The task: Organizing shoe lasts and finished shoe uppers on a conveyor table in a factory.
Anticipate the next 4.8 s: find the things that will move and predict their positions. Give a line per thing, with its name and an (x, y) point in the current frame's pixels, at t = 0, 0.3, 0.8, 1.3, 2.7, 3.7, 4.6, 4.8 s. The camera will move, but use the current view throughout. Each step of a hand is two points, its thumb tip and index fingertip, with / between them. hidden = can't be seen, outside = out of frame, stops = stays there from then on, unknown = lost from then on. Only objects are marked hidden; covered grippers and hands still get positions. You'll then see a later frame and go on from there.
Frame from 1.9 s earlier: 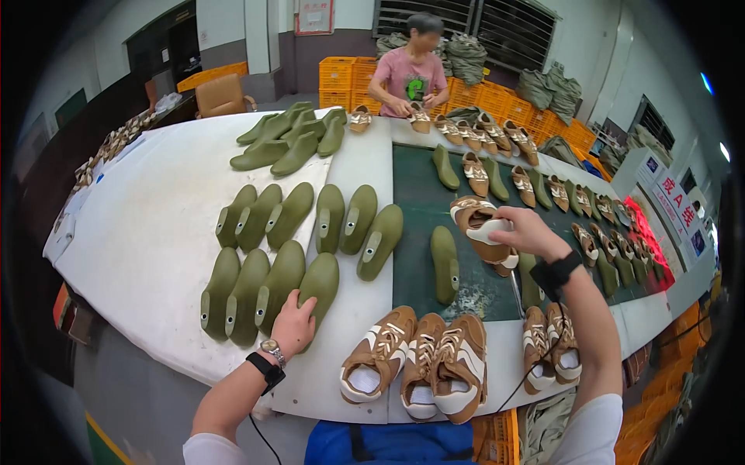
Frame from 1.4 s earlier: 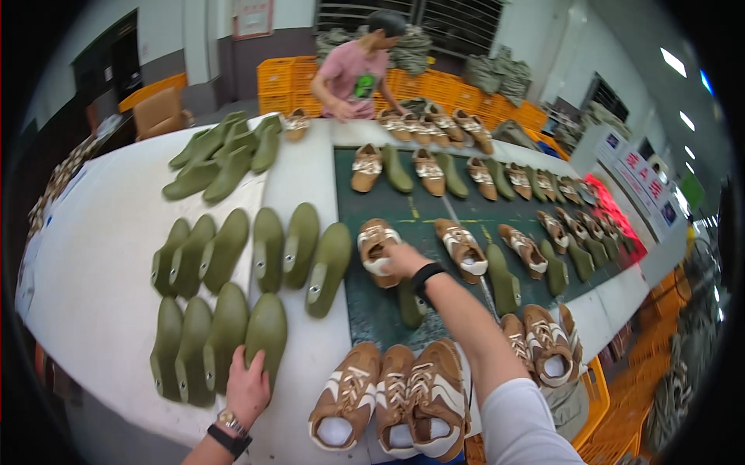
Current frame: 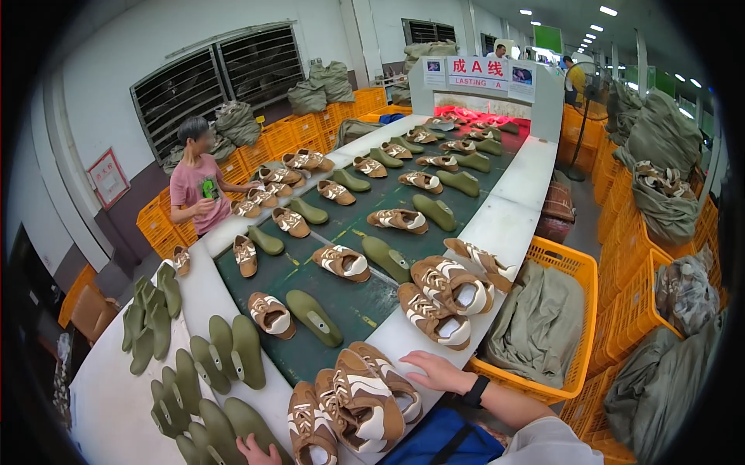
brown and white shoe upper: (271, 315) (271, 315) (271, 315) (275, 310) (305, 292) stops
green shoe last: (314, 317) (314, 317) (321, 303) (343, 289) stops
left hand: (274, 447)/(251, 433) (291, 413)/(276, 388) (343, 327)/(327, 307) (296, 320)/(279, 303) (328, 446)/(311, 435) outside/(267, 457) (188, 440)/(184, 428) (192, 424)/(188, 412)
right hand: (409, 376)/(403, 361) (422, 371)/(420, 360) (424, 374)/(423, 364) (425, 373)/(424, 363) (392, 383)/(388, 367) (407, 385)/(400, 372) (482, 249)/(468, 244) (508, 218)/(492, 211)

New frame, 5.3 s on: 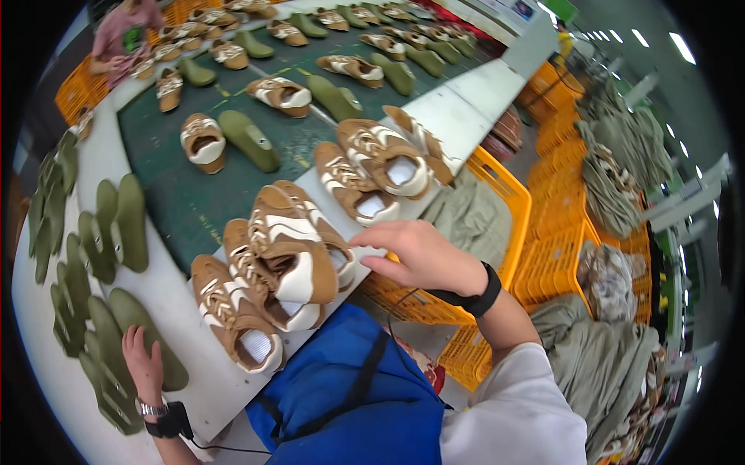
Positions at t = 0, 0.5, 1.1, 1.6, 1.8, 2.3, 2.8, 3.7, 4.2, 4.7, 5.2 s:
brown and white shoe upper: (84, 122) (84, 122) (84, 122) (84, 122) (84, 122) (84, 122) (84, 122) (99, 179) (100, 156) (170, 334) (166, 352)
brown and white shoe upper: hidden hidden hidden hidden hidden hidden hidden (110, 175) (126, 127) (193, 341) (184, 358)
left hand: (151, 349)/(139, 330) (147, 345)/(136, 331) (153, 343)/(143, 336) (151, 333)/(139, 326) (161, 328)/(148, 319) (162, 345)/(149, 336) (165, 347)/(153, 340) (79, 166)/(90, 172) (93, 164)/(104, 156) (186, 372)/(180, 353) (146, 374)/(131, 361)
right hand: (369, 262)/(357, 244) (585, 43)/(568, 33) (316, 303)/(295, 279) (286, 293)/(276, 273) (305, 306)/(299, 281) (313, 302)/(305, 274) (362, 235)/(360, 229) (377, 250)/(375, 244) (369, 245)/(366, 242) (370, 230)/(366, 218) (309, 294)/(296, 284)

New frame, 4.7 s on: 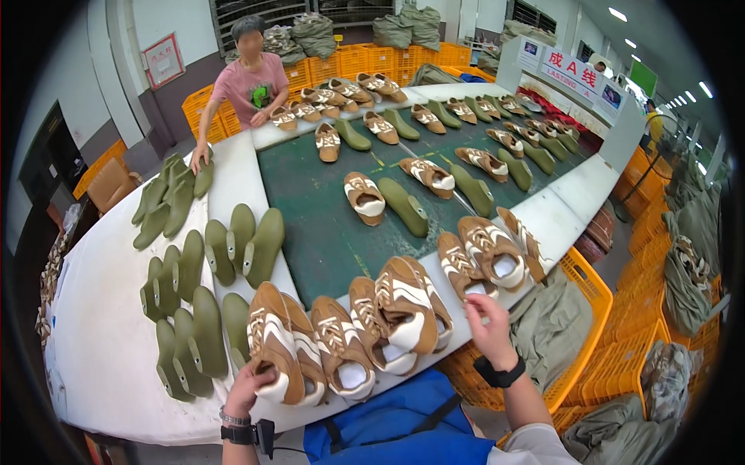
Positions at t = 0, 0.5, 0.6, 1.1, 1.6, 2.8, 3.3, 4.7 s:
brown and white shoe upper: (274, 343) (267, 353) (267, 353) (267, 353) (267, 353) (267, 353) (267, 353) (307, 209)
green shoe last: (264, 246) (264, 246) (264, 246) (264, 246) (275, 238) (353, 216) stops
green shoe last: (241, 236) (241, 236) (241, 236) (241, 236) (241, 236) (245, 229) (247, 251) (247, 251)
left hand: (273, 375)/(274, 360) (233, 362)/(223, 347) (221, 371)/(210, 358) (193, 410)/(180, 408) stops
right hand: (469, 308)/(468, 298) (420, 338)/(415, 328) (420, 324)/(413, 313) (221, 164)/(225, 166) (262, 254)/(261, 252) (241, 253)/(237, 243) (258, 299)/(251, 295) (329, 224)/(319, 210)

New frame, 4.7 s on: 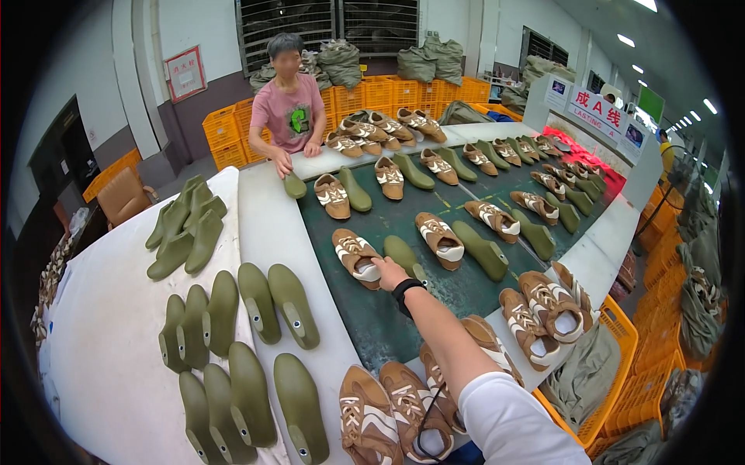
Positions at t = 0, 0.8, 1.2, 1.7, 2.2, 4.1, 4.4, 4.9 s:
brown and white shoe upper: (357, 258) (407, 264) stops
left hand: outside (222, 459)/(206, 455) outside/(218, 464) (301, 436)/(283, 421) (295, 422)/(276, 405) outside (623, 454)/(630, 453) outside
right hand: (383, 276)/(372, 260) (473, 448)/(431, 440) (636, 306)/(625, 288) (562, 373)/(562, 359) (555, 354)/(552, 346) (655, 76)/(646, 76) (632, 87)/(623, 89) (620, 182)/(611, 185)

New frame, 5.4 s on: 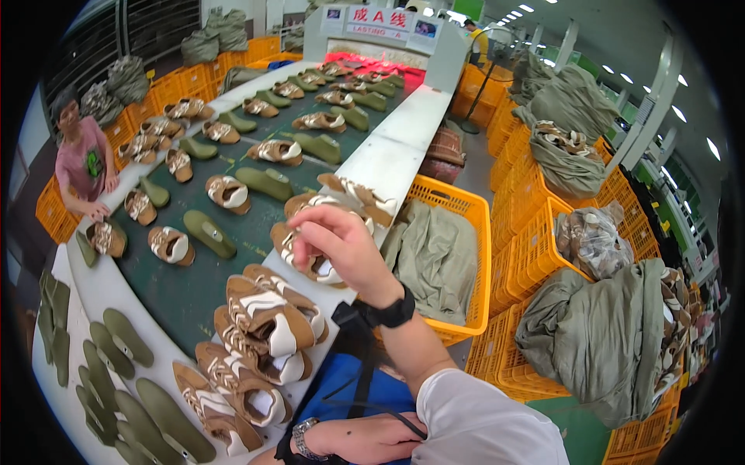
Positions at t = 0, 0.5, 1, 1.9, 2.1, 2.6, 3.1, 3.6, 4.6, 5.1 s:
green shoe last: (175, 420) (175, 420) (175, 420) (175, 420) (175, 420) (175, 420) (175, 420) (168, 385) (179, 298) (178, 287)
left hand: (422, 448)/(446, 438) (427, 459)/(441, 449) (430, 461)/(456, 447) (400, 443)/(415, 437) (387, 435)/(398, 429) (170, 451)/(162, 441) (190, 436)/(164, 427) (185, 412)/(161, 391) (183, 302)/(169, 292) (197, 407)/(187, 401)
right hand: (303, 229)/(287, 226) (374, 69)/(374, 69) (258, 117)/(251, 116) (286, 326)/(280, 316) (267, 295)/(260, 287) (268, 345)/(258, 335) (319, 286)/(316, 281) (327, 290)/(324, 289) stops

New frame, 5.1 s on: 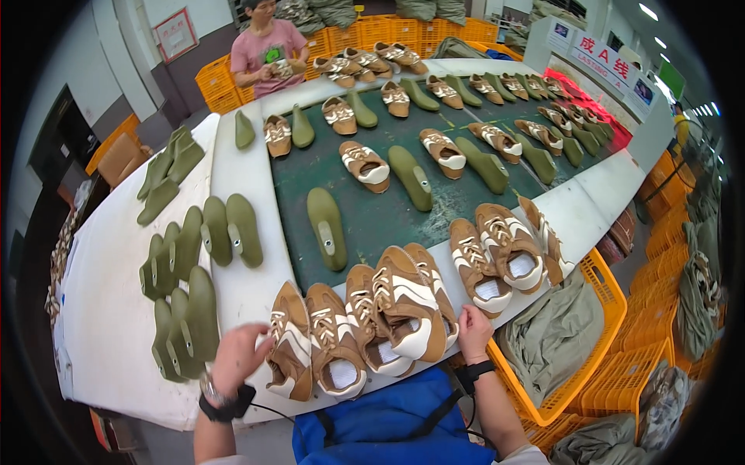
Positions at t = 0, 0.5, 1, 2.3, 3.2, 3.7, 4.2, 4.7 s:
brown and white shoe upper: (290, 343) (237, 330) (280, 220) (305, 192) stops
green shoe last: (243, 229) (243, 229) (243, 229) (234, 234) (262, 311) stops
green shoe last: (216, 230) (216, 230) (216, 230) (208, 226) (226, 298) stops
bunch of three green shoe lasts: (184, 331) (184, 331) (184, 331) (184, 331) (184, 331) (182, 327) (186, 342) (191, 349)
left hand: (273, 341)/(267, 330) (221, 373)/(226, 346) (274, 260)/(272, 252) (232, 240)/(217, 246) (199, 325)/(177, 318) (202, 323)/(186, 324) (205, 348)/(198, 361) (258, 347)/(241, 321)

